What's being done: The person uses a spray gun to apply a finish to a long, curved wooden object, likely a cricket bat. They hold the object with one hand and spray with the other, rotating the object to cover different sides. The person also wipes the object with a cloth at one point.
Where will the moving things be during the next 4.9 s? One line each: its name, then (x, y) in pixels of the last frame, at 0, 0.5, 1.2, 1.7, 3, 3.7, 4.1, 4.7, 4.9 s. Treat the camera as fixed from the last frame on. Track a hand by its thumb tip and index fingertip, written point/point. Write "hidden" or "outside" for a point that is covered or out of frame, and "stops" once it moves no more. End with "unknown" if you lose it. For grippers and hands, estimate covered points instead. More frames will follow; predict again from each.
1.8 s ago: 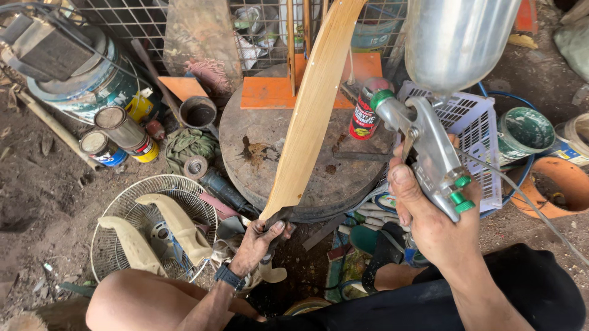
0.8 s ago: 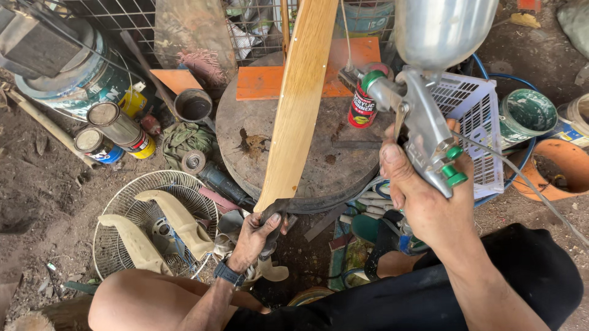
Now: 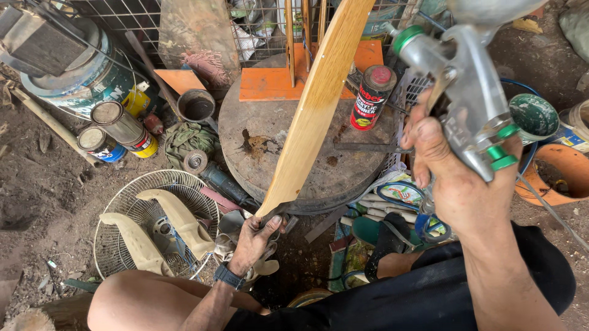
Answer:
metal spray gun with cup and green knobs: (469, 64) (401, 116) (368, 145) (452, 88) (374, 144) (345, 171) (320, 199) (314, 210) (320, 199)
long curved wooden sheath on a machete: (313, 110) (304, 109) (294, 111) (304, 100) (275, 110) (267, 115) (265, 117) (261, 123) (263, 122)
left hand: (280, 220)/(285, 224) (280, 218)/(280, 214) (280, 215)/(259, 221) (279, 214)/(260, 220) (278, 206)/(260, 191) (281, 204)/(260, 193) (277, 196)/(262, 189) stops
right hand: (425, 119)/(420, 102) (373, 162)/(377, 142) (354, 194)/(356, 170) (417, 139)/(413, 125) (353, 189)/(355, 175) (334, 215)/(333, 204) (316, 241)/(313, 219) (310, 248)/(313, 234) (314, 238)/(318, 223)

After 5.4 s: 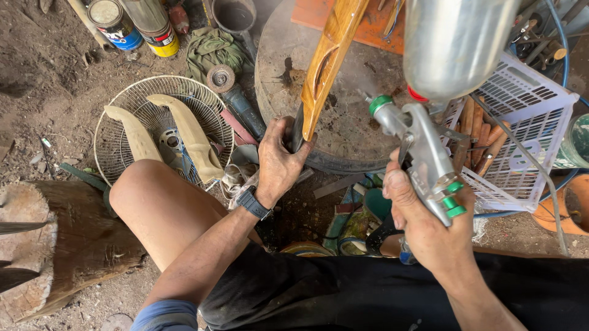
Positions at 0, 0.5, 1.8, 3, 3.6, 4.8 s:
metal spray gun with cup and green knobs: (425, 129) (508, 99) (358, 166) (428, 124) (545, 71) outside
long curved wooden sheath on a machete: (335, 44) (341, 43) (308, 43) (332, 49) (350, 46) (367, 42)
left hand: (314, 140)/(298, 127) (313, 143)/(298, 129) (304, 124)/(277, 108) (319, 154)/(322, 143) (318, 164)/(322, 152) (319, 168)/(321, 159)
right hand: (394, 174)/(393, 156) (453, 152)/(453, 120) (345, 205)/(348, 190) (399, 173)/(393, 155) (488, 130)/(478, 96) (542, 107)/(534, 84)

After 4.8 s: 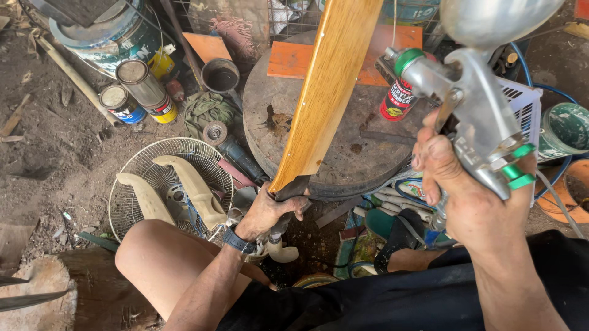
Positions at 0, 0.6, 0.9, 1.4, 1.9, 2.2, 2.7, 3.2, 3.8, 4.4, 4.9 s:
metal spray gun with cup and green knobs: (477, 87) (453, 112) (412, 144) (374, 175) (354, 189) (351, 191) (397, 138) (370, 158) (324, 202) (338, 172) (431, 117)
long curved wooden sheath on a machete: (327, 92) (315, 97) (303, 97) (294, 104) (289, 107) (289, 109) (307, 95) (294, 104) (283, 147) (285, 95) (305, 90)
left hand: (305, 203)/(307, 195) (308, 198)/(310, 189) (306, 192)/(306, 184) (303, 191)/(304, 183) (301, 187)/(303, 178) (302, 187)/(304, 178) (306, 194)/(306, 185) (305, 192)/(305, 186) (304, 191)/(304, 186) (301, 196)/(300, 190) (307, 204)/(305, 200)
right hand: (435, 134)/(432, 116) (418, 157)/(416, 140) (386, 186)/(389, 169) (358, 217)/(361, 205) (348, 230)/(344, 208) (341, 228)/(344, 212) (369, 179)/(372, 166) (352, 200)/(354, 179) (322, 239)/(328, 228) (334, 213)/(337, 205) (403, 155)/(397, 131)

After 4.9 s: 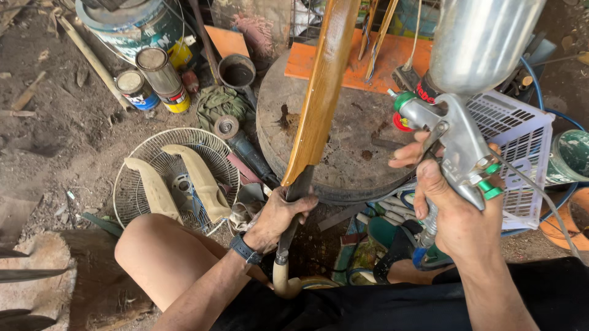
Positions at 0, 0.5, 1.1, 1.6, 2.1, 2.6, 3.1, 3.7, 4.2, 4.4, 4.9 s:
metal spray gun with cup and green knobs: (458, 124) (459, 139) (380, 174) (352, 180) (363, 175) (367, 172) (356, 176) (361, 170) (352, 169) (353, 169) (349, 174)
long curved wooden sheath on a machete: (324, 87) (273, 105) (282, 98) (287, 102) (294, 102) (292, 102) (293, 100) (284, 111) (284, 108) (282, 108) (268, 108)
left hand: (316, 202)/(313, 198) (293, 210)/(294, 191) (303, 183)/(297, 172) (313, 190)/(311, 176) (310, 193)/(308, 173) (309, 191)/(304, 179) (320, 192)/(304, 172) (309, 192)/(288, 161) (305, 201)/(277, 153) (302, 199)/(277, 154) (293, 192)/(266, 146)
right hand: (426, 160)/(421, 136) (434, 169)/(420, 149) (360, 215)/(362, 183) (341, 219)/(347, 196) (349, 209)/(354, 193) (352, 202)/(355, 184) (345, 214)/(347, 178) (346, 207)/(347, 179) (337, 207)/(343, 188) (337, 205)/(345, 190) (339, 210)/(346, 198)

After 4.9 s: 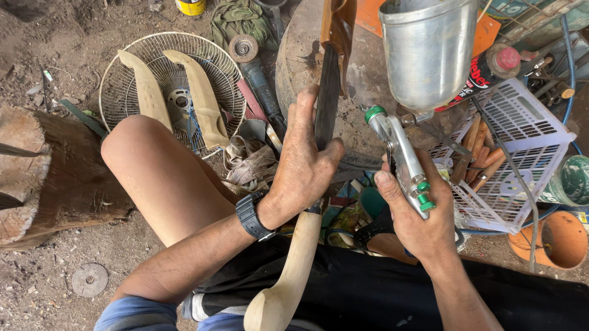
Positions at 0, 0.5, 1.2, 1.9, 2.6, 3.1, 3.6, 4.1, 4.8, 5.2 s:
metal spray gun with cup and green knobs: (402, 140) (401, 141) (437, 133) (517, 96) (483, 126) (468, 137) outside outside outside outside
long curved wooden sheath on a machete: (338, 32) (336, 33) (364, 33) (392, 11) (389, 13) outside outside outside outside outside
left hand: (331, 144)/(319, 81) (328, 143)/(318, 79) (324, 159)/(334, 111) (329, 161)/(341, 129) (308, 158)/(338, 129) (307, 145)/(322, 115) (311, 150)/(324, 125) (301, 165)/(322, 136) (344, 145)/(348, 132) (347, 128)/(346, 130)
right hand: (380, 175)/(386, 165) (377, 176)/(382, 159) (402, 174)/(408, 141) (461, 136)/(465, 116) (446, 171)/(454, 147) (442, 180)/(436, 147) (545, 133)/(533, 110) outside outside outside

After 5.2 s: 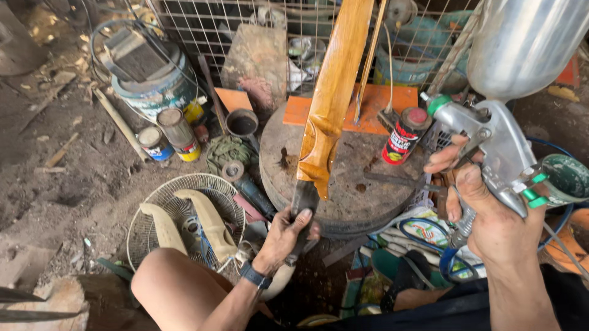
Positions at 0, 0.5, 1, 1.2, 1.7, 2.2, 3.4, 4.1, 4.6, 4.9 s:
metal spray gun with cup and green knobs: (502, 131) (501, 125) (524, 112) (494, 117) (471, 141) (529, 100) outside outside outside outside
long curved wooden sheath on a machete: (333, 92) (323, 108) (345, 122) (343, 123) (342, 124) (356, 132) (368, 140) (372, 144) (335, 173) (336, 162)
left hand: (308, 212)/(311, 214) (279, 201)/(299, 220) (281, 219)/(294, 235) (283, 219)/(294, 233) (283, 219)/(295, 233) (285, 224)/(297, 240) (274, 217)/(288, 243) (268, 207)/(278, 235) (252, 203)/(256, 222) (249, 197)/(256, 220)
right hand: (466, 168)/(459, 143) (468, 162)/(460, 136) (480, 148)/(480, 124) (458, 148)/(453, 143) (446, 181)/(443, 165) (485, 140)/(487, 117) (541, 142)/(548, 121) outside/(563, 113) outside outside/(569, 165)

